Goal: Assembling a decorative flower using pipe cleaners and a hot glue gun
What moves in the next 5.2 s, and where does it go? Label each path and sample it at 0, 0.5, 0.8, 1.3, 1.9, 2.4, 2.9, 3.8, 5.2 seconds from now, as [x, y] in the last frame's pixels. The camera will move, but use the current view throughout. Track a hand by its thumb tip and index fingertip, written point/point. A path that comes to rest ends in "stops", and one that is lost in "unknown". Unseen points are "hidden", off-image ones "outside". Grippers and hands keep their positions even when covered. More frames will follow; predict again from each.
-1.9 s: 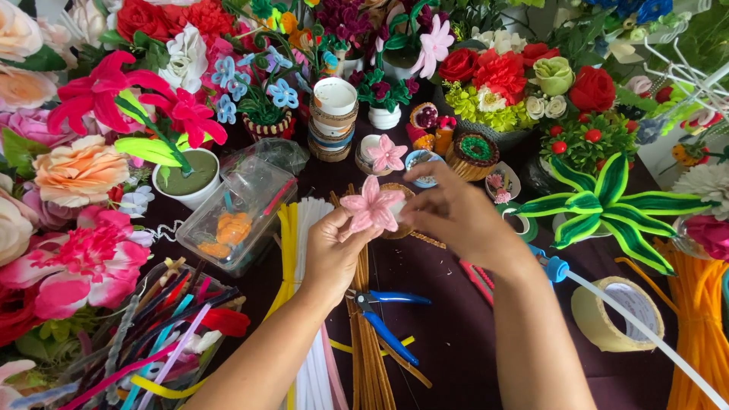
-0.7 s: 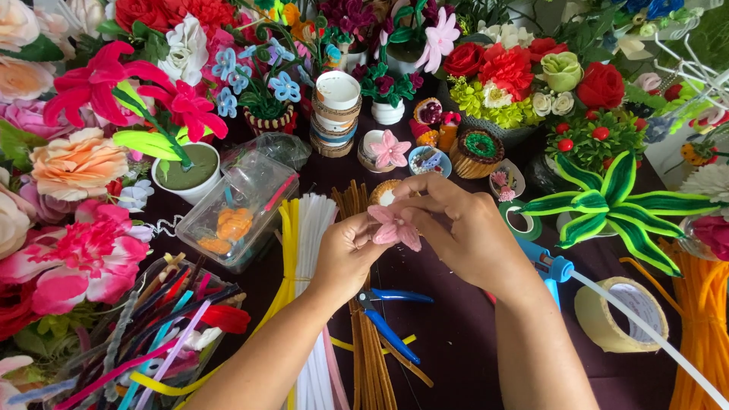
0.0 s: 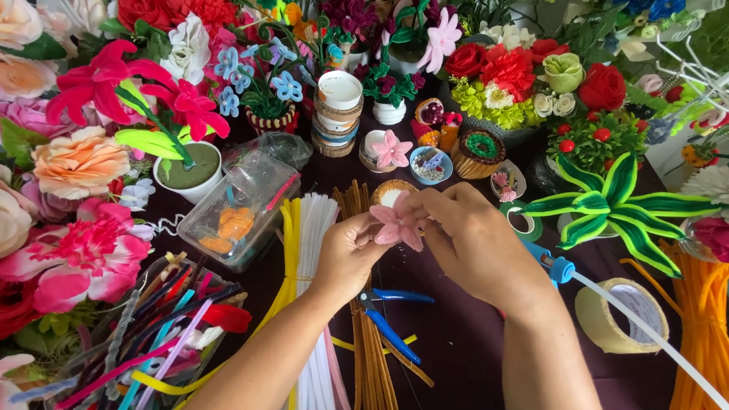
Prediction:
pink pipe-cleaner flower: [399, 223] [398, 223] [400, 223] [399, 225] [378, 207] [370, 200] [383, 214] [375, 222] [391, 217]
left hand: [403, 237]/[403, 222] [403, 238]/[404, 222] [404, 238]/[404, 221] [403, 238]/[402, 222] [378, 217]/[381, 207] [382, 217]/[379, 199] [376, 227]/[375, 212] [385, 220]/[387, 214] [386, 227]/[381, 213]
right hand: [425, 223]/[403, 207] [426, 222]/[402, 207] [433, 215]/[406, 204] [430, 217]/[410, 211] [409, 216]/[401, 203] [378, 216]/[377, 213] [437, 162]/[440, 160] [391, 218]/[390, 220] [425, 242]/[407, 218]

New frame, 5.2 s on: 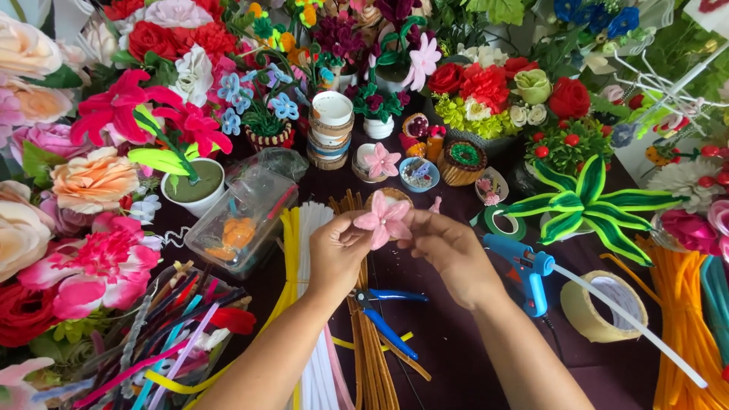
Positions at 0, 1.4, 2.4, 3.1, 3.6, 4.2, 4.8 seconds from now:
pink pipe-cleaner flower: [383, 220] [440, 211] stops
pink pipe cleaner: hidden [336, 381] [542, 150] [370, 199] [370, 231] [369, 200] [367, 208]
left hand: [378, 229]/[373, 217] [331, 201]/[347, 220] [338, 200]/[353, 226] [378, 226]/[384, 208] [368, 216]/[367, 197] [372, 212]/[381, 199] [374, 212]/[376, 200]
right hand: [414, 239]/[397, 219] [350, 390]/[348, 397] [598, 375]/[560, 362] [373, 282]/[373, 276] [389, 269]/[372, 269] [378, 252]/[380, 254] [377, 258]/[380, 261]

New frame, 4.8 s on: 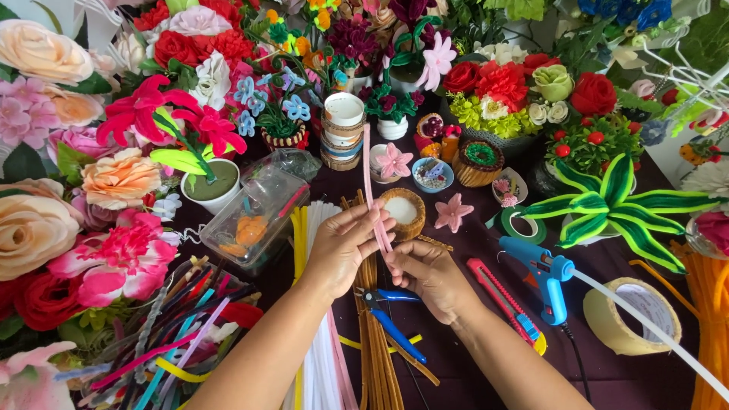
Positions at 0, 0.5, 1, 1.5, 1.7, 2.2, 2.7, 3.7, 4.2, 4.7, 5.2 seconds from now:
pink pipe cleaner: [374, 207] [360, 201] [358, 199] [356, 198] [371, 212] [391, 257] [389, 257] [392, 281] [376, 209] stops
left hand: [380, 211]/[383, 199] [368, 208]/[369, 195] [368, 209]/[369, 193] [367, 208]/[366, 191] [376, 216]/[377, 197] [399, 246]/[397, 207] [397, 232]/[386, 196] [416, 268]/[419, 222] [382, 217]/[380, 196] [375, 211]/[374, 193] [386, 220]/[388, 207]
right hand: [384, 258]/[387, 261] [386, 254]/[388, 264] [390, 257]/[394, 258] [387, 262]/[390, 253] [412, 237]/[411, 234] [426, 234]/[421, 226] [390, 254]/[396, 241] [425, 256]/[416, 250] [390, 255]/[384, 263] stops

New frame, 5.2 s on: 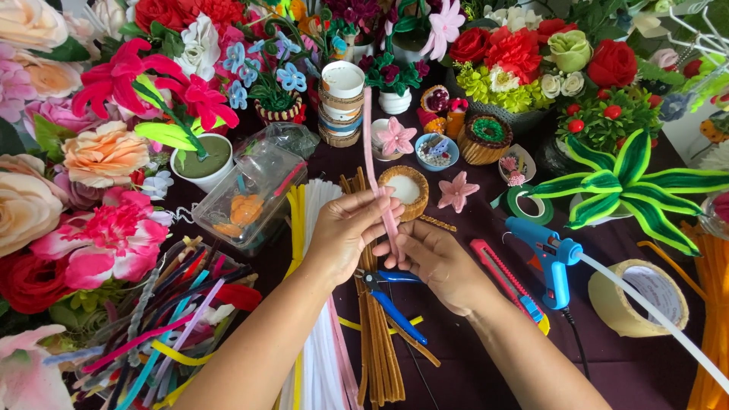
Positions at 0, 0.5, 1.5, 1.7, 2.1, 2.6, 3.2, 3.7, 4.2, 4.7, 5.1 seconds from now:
pink pipe cleaner: [376, 188] [357, 177] [354, 176] [353, 176] [375, 185] [407, 182] [392, 191] [419, 173] [396, 193] [401, 234] [402, 241]
left hand: [388, 200]/[390, 186] [375, 191]/[374, 175] [369, 191]/[369, 174] [371, 190]/[371, 173] [385, 201]/[390, 186] [434, 269]/[440, 245] [442, 252]/[428, 254] [386, 196]/[345, 167] [403, 210]/[410, 205] [407, 220]/[413, 218] [406, 214]/[409, 208]
right hand: [395, 237]/[389, 249] [396, 236]/[392, 245] [394, 239]/[394, 240] [391, 239]/[385, 229] [405, 221]/[394, 220] [404, 225]/[389, 224] [400, 232]/[394, 240] [414, 211]/[408, 224] [405, 217]/[401, 213] [422, 215]/[419, 213] [404, 230]/[405, 208]

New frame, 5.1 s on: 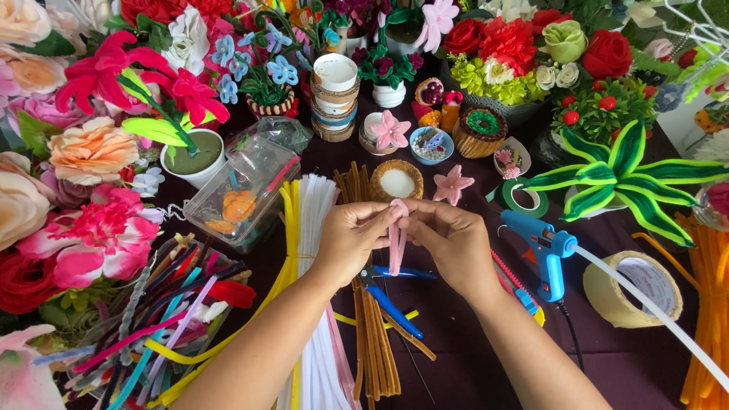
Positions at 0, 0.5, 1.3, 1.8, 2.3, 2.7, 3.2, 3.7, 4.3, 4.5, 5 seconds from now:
pink pipe cleaner: [396, 236] [398, 246] [393, 259] [378, 221] [380, 204] [377, 201] [355, 187] [392, 195] [393, 198] [395, 201] [392, 204]
blue-handled wire cutters: [385, 288] [385, 288] [385, 288] [385, 288] [385, 288] [385, 288] [410, 242] [413, 232] [411, 232] [410, 234] [408, 237]
left hand: [400, 208]/[403, 202] [410, 215]/[415, 210] [417, 234]/[422, 234] [375, 188]/[381, 182] [379, 195]/[382, 179] [386, 195]/[383, 180] [358, 179]/[359, 165] [386, 203]/[392, 190] [394, 199]/[402, 188] [393, 200]/[402, 194] [395, 201]/[402, 198]
right hand: [399, 224]/[399, 203] [398, 233]/[404, 195] [416, 226]/[405, 216] [388, 228]/[373, 253] [388, 236]/[379, 250] [383, 301]/[390, 256] [417, 264]/[404, 242] [418, 244]/[388, 248] [414, 244]/[385, 245] [408, 243]/[386, 251] [401, 236]/[387, 258]

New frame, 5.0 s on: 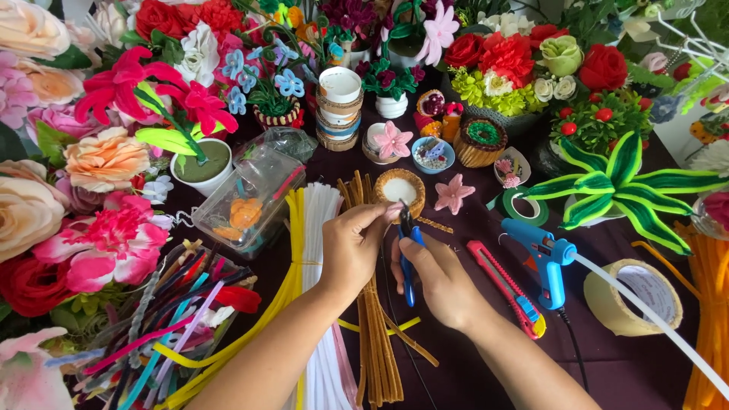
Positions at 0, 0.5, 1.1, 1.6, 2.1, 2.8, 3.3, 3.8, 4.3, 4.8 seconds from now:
pink pipe cleaner: [393, 211] [351, 192] [363, 199] [364, 202] [364, 200] [374, 204] [377, 205] [377, 205] [370, 204] [366, 201]
blue-handled wire cutters: [409, 243] [406, 245] [398, 250] [400, 251] [401, 251] [398, 272] stops
left hand: [397, 208]/[403, 205] [350, 182]/[352, 170] [364, 188]/[365, 177] [366, 189]/[367, 180] [366, 189]/[368, 178] [377, 195]/[379, 179] [380, 196]/[383, 184] [380, 198]/[381, 185] [375, 196]/[375, 180] [371, 193]/[369, 179]
right hand: [402, 242]/[389, 264] [400, 256]/[400, 228] [389, 258]/[393, 224] [391, 258]/[396, 233] [386, 256]/[400, 242] [410, 229]/[391, 231] [394, 237]/[388, 247] [395, 236]/[392, 249] [400, 230]/[386, 247] [392, 235]/[388, 235]

